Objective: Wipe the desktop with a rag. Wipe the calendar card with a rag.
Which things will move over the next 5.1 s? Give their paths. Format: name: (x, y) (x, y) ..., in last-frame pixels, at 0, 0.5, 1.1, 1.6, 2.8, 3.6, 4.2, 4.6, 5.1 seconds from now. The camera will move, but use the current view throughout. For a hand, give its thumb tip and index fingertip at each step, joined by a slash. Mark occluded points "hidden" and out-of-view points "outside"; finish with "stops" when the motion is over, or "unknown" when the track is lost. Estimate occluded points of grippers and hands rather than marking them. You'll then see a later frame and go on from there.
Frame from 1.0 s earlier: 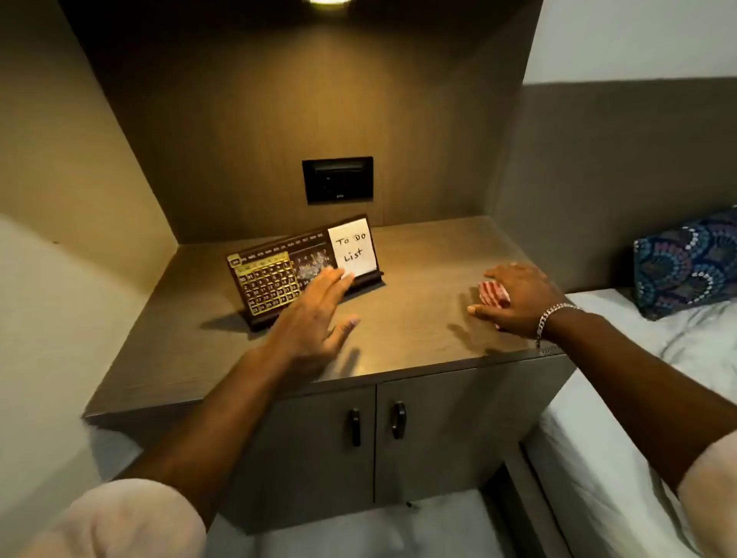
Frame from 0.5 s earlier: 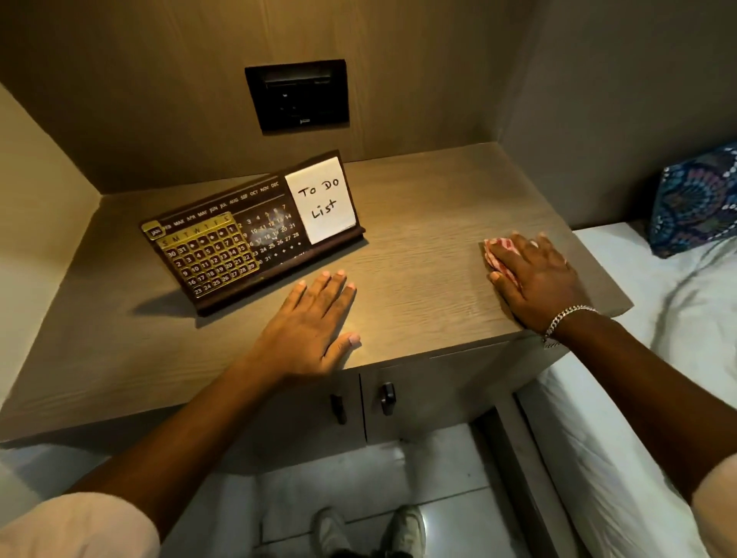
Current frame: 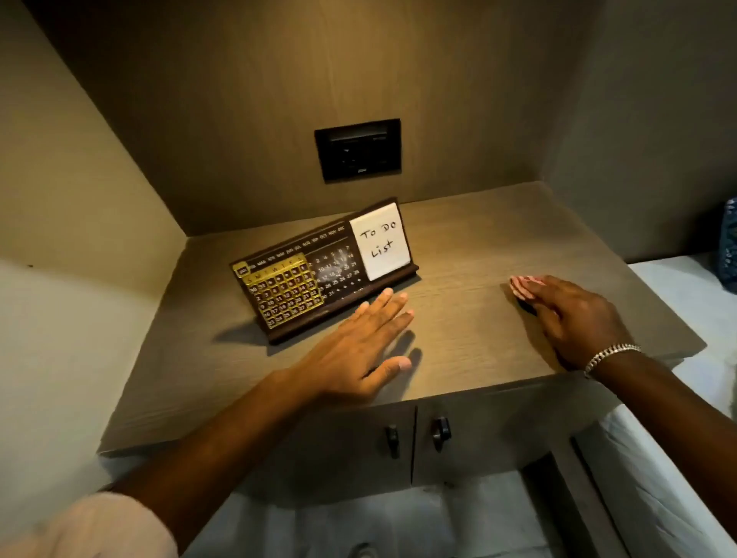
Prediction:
red and white checked rag: (527, 288) (408, 276) (353, 262) (339, 268) (343, 275) (348, 271) (334, 287) (355, 264) (345, 266)
left hand: (408, 359)/(413, 306) (309, 239)/(326, 193) (316, 254)/(341, 209) (316, 258)/(344, 211) (322, 261)/(346, 213) (321, 267)/(344, 213) (322, 270)/(345, 213) (327, 277)/(346, 212) (325, 283)/(346, 216)
right hand: (535, 308)/(526, 280) (407, 267)/(412, 249) (343, 263)/(358, 249) (330, 269)/(341, 258) (336, 275)/(347, 265) (345, 278)/(349, 267) (336, 292)/(339, 288) (359, 283)/(362, 266) (348, 282)/(350, 265)

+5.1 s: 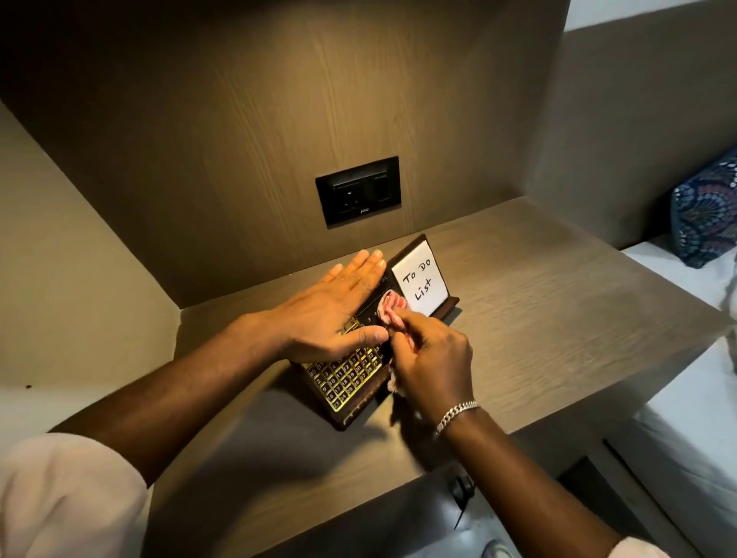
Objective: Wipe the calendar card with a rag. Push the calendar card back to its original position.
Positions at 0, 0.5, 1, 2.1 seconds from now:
brown desk calendar with To Do List note: (374, 328) (374, 328) (374, 328) (368, 244)
red and white checked rag: (393, 311) (530, 303) (603, 300) (615, 294)
left hand: (386, 334)/(383, 259) (396, 310)/(380, 255) (434, 306)/(369, 255) (279, 264)/(294, 271)
right hand: (398, 327)/(394, 308) (527, 308)/(523, 294) (581, 335)/(575, 284) (427, 223)/(433, 227)

